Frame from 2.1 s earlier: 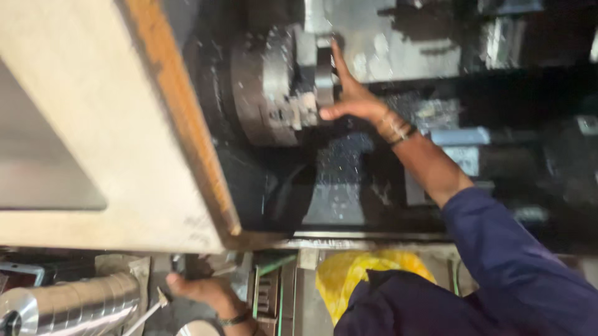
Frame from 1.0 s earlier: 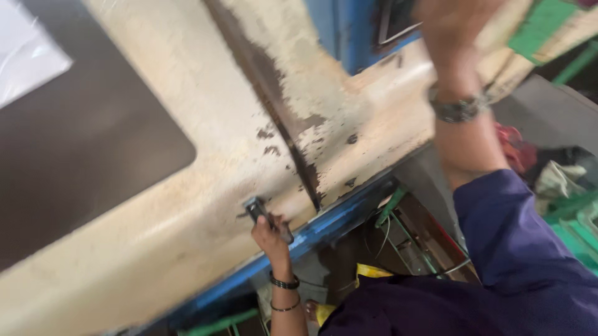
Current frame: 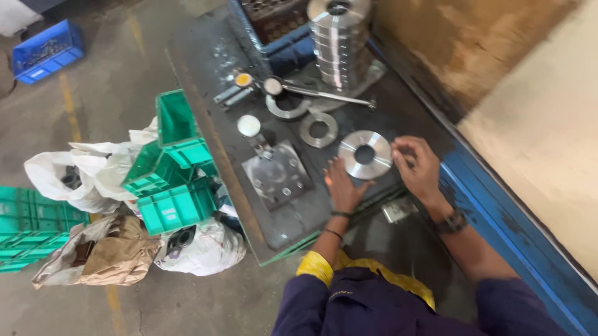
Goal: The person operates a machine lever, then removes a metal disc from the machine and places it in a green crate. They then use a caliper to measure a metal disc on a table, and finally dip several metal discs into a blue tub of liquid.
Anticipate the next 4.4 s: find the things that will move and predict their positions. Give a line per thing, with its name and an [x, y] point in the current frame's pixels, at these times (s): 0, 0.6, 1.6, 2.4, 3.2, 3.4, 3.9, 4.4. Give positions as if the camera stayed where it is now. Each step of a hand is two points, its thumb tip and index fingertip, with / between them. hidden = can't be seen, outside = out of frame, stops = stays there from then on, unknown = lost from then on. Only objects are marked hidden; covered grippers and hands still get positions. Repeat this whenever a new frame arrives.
dial bore gauge: [313, 93] [320, 103] [484, 118] [461, 130] [402, 146] [403, 147] [401, 148] [397, 145]
left hand: [375, 181]/[338, 155] [386, 203]/[353, 176] [369, 176]/[327, 155] [370, 183]/[342, 158] [381, 180]/[343, 157] [381, 179]/[343, 158] [380, 180]/[352, 157] [379, 180]/[354, 158]
right hand: [395, 152]/[398, 143] [315, 110]/[313, 96] [431, 126]/[443, 111] [415, 133]/[426, 123] [376, 156]/[380, 147] [377, 157]/[380, 146] [374, 158]/[377, 148] [371, 157]/[373, 151]

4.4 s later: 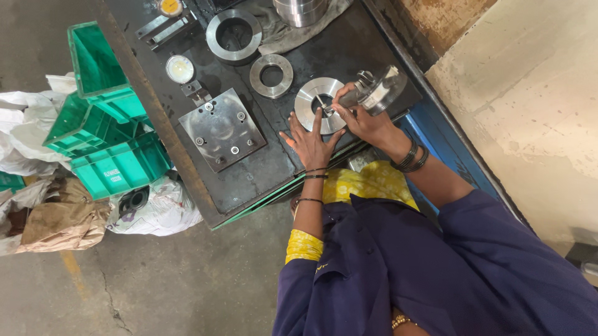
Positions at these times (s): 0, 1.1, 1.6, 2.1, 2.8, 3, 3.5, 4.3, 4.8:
dial bore gauge: [360, 95] [336, 69] [330, 72] [328, 72] [328, 63] [315, 55] [308, 69] [304, 54] [304, 54]
shiny steel disc with centre hole: [322, 105] [322, 105] [322, 105] [322, 105] [322, 105] [322, 105] [328, 113] outside outside
left hand: [345, 133]/[319, 109] [342, 133]/[319, 110] [341, 133]/[318, 111] [343, 132]/[319, 110] [344, 135]/[326, 115] [350, 141]/[332, 121] [357, 158]/[343, 135] outside outside
right hand: [334, 108]/[336, 102] [320, 89]/[328, 72] [317, 90]/[323, 69] [317, 90]/[324, 69] [341, 71]/[340, 59] [327, 60]/[324, 52] [307, 76]/[306, 69] [357, 142]/[360, 124] [370, 147]/[377, 131]

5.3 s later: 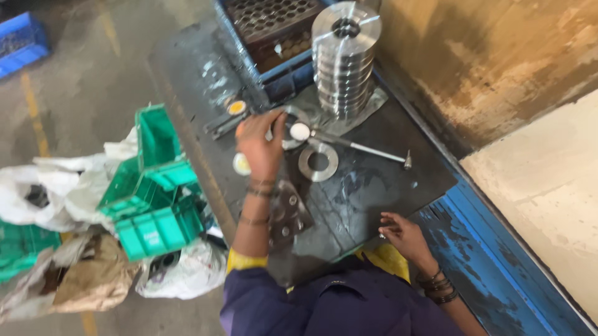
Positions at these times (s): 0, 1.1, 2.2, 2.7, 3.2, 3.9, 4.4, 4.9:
shiny steel disc with centre hole: [346, 29] [346, 29] [346, 29] [346, 29] [386, 55] [388, 51] [341, 78] [335, 95]
left hand: [281, 120]/[277, 115] [272, 303]/[263, 300] [255, 103]/[237, 90] [315, 69]/[271, 39] [314, 84]/[274, 68] [329, 95]/[288, 79] [329, 95]/[291, 83] [322, 97]/[282, 83]
right hand: [381, 230]/[383, 214] [347, 286]/[342, 279] [290, 246]/[280, 238] [362, 195]/[366, 176] [379, 93]/[408, 62] [405, 67]/[431, 56] [355, 72]/[369, 61] [341, 78]/[372, 81]

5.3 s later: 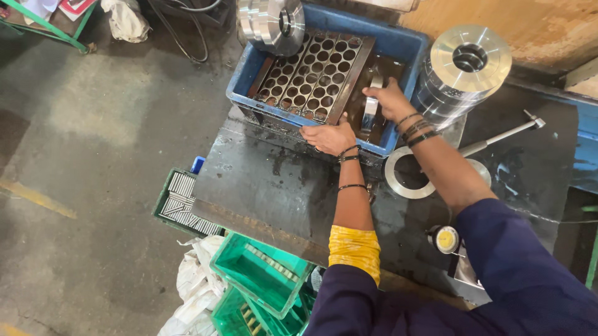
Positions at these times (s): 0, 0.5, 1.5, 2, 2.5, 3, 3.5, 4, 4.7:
shiny steel disc with centre hole: [372, 103] [367, 105] [372, 109] [333, 39] [313, 33] [290, 27] stops
shiny steel disc with centre hole: [470, 58] [470, 58] [470, 58] [470, 58] [470, 58] [474, 56] [396, 77] [381, 98] [382, 103]
right hand: [357, 86]/[381, 65] [356, 88]/[380, 72] [358, 107]/[372, 74] [319, 14]/[330, 2] unknown

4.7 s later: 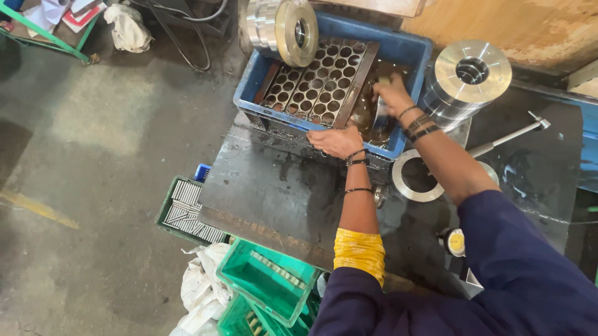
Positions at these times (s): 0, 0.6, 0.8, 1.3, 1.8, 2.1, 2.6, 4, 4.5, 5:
shiny steel disc with centre hole: [384, 107] [386, 87] [379, 110] [347, 43] [309, 33] stops
shiny steel disc with centre hole: [473, 71] [473, 71] [473, 71] [473, 71] [473, 71] [470, 72] [443, 67] [388, 84] [383, 91] [388, 83]
right hand: [366, 85]/[378, 67] [364, 89]/[387, 58] [367, 103]/[387, 75] [331, 20]/outside [303, 6]/[305, 6] [420, 83]/[444, 39] [451, 42]/[453, 29] [364, 84]/[386, 55] [360, 89]/[379, 66] [376, 75]/[390, 43]

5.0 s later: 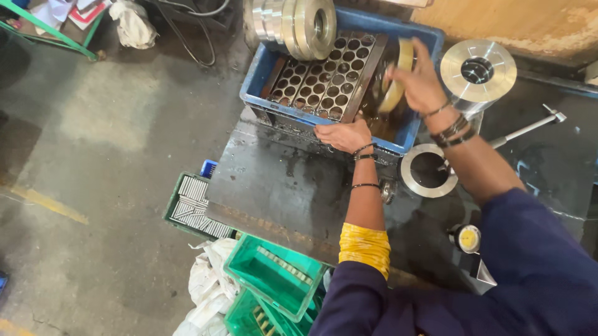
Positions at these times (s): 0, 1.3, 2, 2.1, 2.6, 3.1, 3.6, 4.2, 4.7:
shiny steel disc with centre hole: [396, 77] [322, 31] stops
shiny steel disc with centre hole: [477, 71] [463, 70] [383, 92] [378, 103] [375, 106] [381, 106] [385, 109] [339, 31] [329, 33]
right hand: [384, 68]/[398, 35] [446, 78]/[458, 41] [365, 88]/[388, 60] [363, 89]/[386, 67] [360, 93]/[376, 71] [364, 89]/[370, 74] [371, 96]/[377, 73] [321, 18]/outside [384, 135]/[370, 130]

